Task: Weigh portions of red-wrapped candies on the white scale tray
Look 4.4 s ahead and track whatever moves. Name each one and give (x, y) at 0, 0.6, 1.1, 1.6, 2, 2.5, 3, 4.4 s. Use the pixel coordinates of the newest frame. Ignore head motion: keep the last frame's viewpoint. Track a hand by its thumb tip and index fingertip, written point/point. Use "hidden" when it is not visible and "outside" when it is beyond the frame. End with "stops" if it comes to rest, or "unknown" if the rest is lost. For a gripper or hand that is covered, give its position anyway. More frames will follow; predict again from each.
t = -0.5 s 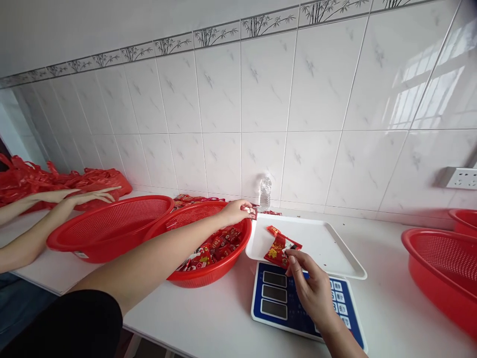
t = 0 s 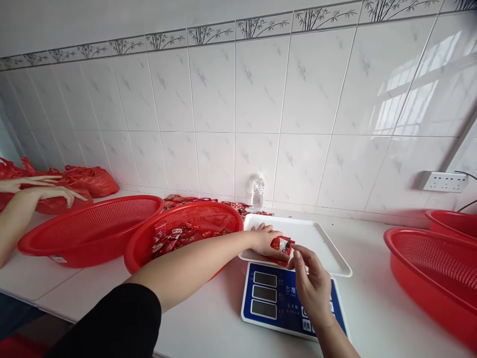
bunch of red and gold candy packets: (283, 248) (281, 228) (292, 233) (301, 236) (299, 238) (398, 237) (460, 272) hidden
left hand: (288, 262)/(283, 235) (290, 233)/(279, 229) unknown
right hand: (296, 256)/(291, 249) (298, 252)/(293, 245) (307, 236)/(313, 223) (315, 228)/(294, 221) (315, 235)/(300, 228) (431, 243)/(407, 222) outside (308, 261)/(312, 246)

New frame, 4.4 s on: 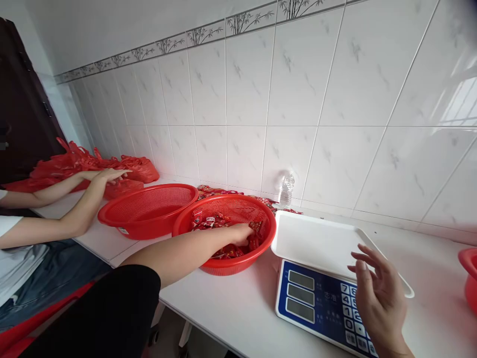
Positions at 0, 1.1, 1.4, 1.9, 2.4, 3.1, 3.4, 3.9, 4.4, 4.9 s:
bunch of small red candies: hidden (302, 240) (303, 239) (303, 239) (316, 234) (315, 232) (310, 218) (297, 242) (285, 219) (176, 185)
left hand: (245, 246)/(251, 241) (295, 217)/(295, 215) unknown
right hand: (357, 265)/(362, 249) (351, 257)/(350, 244) (351, 258)/(349, 245) (352, 256)/(349, 244) (352, 255)/(349, 243) (350, 255)/(346, 242) (352, 255)/(346, 243) (351, 256)/(346, 244) (356, 262)/(352, 251) (352, 266)/(347, 257)

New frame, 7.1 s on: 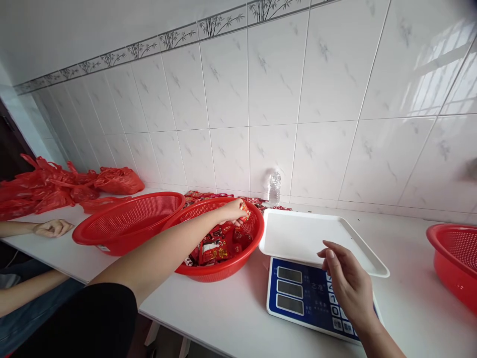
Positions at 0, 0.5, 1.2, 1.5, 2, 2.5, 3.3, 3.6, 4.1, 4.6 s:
orange and red candy packet: (243, 212) (291, 228) stops
dark red square candy packet: hidden (277, 212) (274, 234) stops
bunch of dark red candy packets: hidden hidden hidden hidden hidden hidden (274, 222) (292, 244) stops
left hand: (249, 218)/(248, 211) (290, 221)/(284, 215) (229, 242)/(237, 226) (222, 245)/(225, 238) (235, 229)/(234, 227) (245, 229)/(240, 228) (280, 207)/(273, 203) (247, 220)/(248, 216) (246, 247)/(250, 240) (251, 213)/(249, 211)

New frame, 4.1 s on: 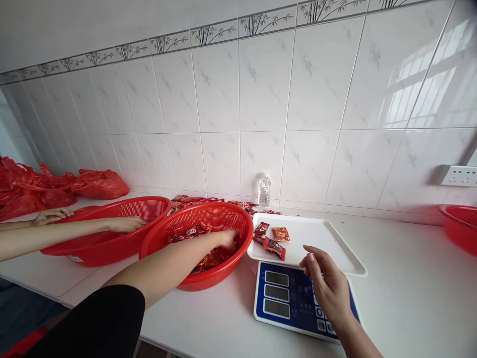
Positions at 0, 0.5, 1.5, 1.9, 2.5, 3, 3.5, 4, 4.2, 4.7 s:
bunch of dark red candy packets: (274, 249) (274, 249) (274, 249) (270, 243) (265, 249) (269, 247) (388, 227) hidden hidden hidden
left hand: (236, 253)/(240, 246) (240, 219)/(239, 216) (269, 236)/(273, 228) (263, 268)/(269, 272) (260, 266)/(267, 269) (264, 268)/(270, 272) (266, 264)/(272, 268) (267, 266)/(273, 272) stops
right hand: (309, 259)/(303, 250) (308, 258)/(302, 251) (307, 259)/(302, 251) (284, 244)/(285, 237) (288, 246)/(285, 247) (290, 247)/(293, 258) (393, 231)/(395, 239) (394, 237)/(404, 225) (302, 235)/(305, 222) (253, 242)/(253, 228)

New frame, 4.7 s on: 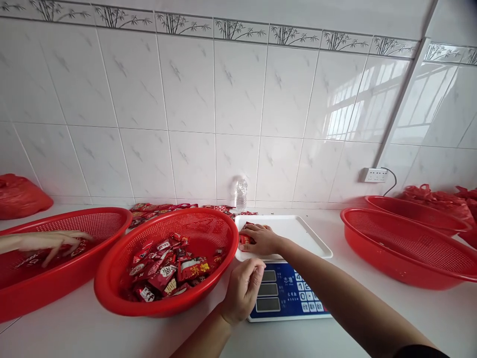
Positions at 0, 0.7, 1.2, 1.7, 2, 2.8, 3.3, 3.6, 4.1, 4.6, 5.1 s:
orange and red candy packet: (267, 235) (273, 238) (272, 236) (272, 236) (272, 231) (274, 219) (274, 239) (274, 239) (255, 226) (257, 229) (306, 215)
dark red square candy packet: (254, 241) (254, 241) (254, 241) (254, 241) (254, 241) (254, 241) (279, 241) (277, 242) (289, 237) (300, 233) (310, 229)
small orange-red candy: (244, 240) (270, 213) (276, 222) (256, 233) (256, 233) (256, 233) (256, 233) (256, 233) (253, 230) (255, 229) (297, 217)
left hand: (261, 269)/(267, 274) (262, 268)/(267, 273) (262, 268)/(267, 274) (263, 269)/(268, 276) (264, 270)/(269, 277) (264, 271)/(269, 278) (265, 273)/(269, 282) stops
right hand: (240, 248)/(238, 234) (264, 220)/(266, 216) (272, 226)/(277, 228) (270, 221)/(272, 222) (263, 240)/(262, 233) (278, 212)/(273, 209) (273, 250)/(269, 239) (273, 248)/(269, 242) (249, 228)/(251, 221) (253, 234)/(253, 227) (304, 213)/(300, 208)

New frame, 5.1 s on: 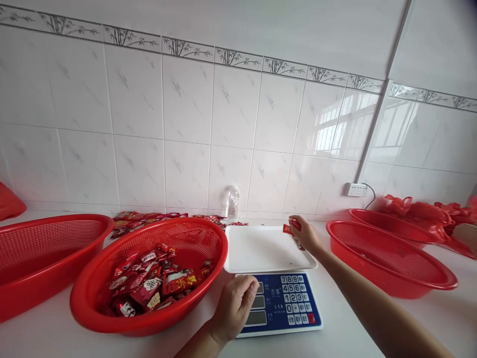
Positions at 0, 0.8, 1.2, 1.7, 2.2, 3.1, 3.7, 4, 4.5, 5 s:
long red candy packet: hidden hidden hidden hidden hidden (208, 254) (246, 253) stops
left hand: (255, 285)/(258, 296) (258, 289)/(261, 300) (268, 303)/(271, 310) (203, 293)/(214, 273) (207, 281)/(209, 274) (210, 263)/(211, 257) (240, 228)/(236, 227) (212, 267)/(211, 255) (208, 257)/(199, 245) unknown
right hand: (293, 225)/(290, 220) (338, 235)/(342, 228) (273, 269)/(270, 258) (284, 275)/(281, 270) (285, 275)/(281, 272) (284, 276)/(280, 273) stops

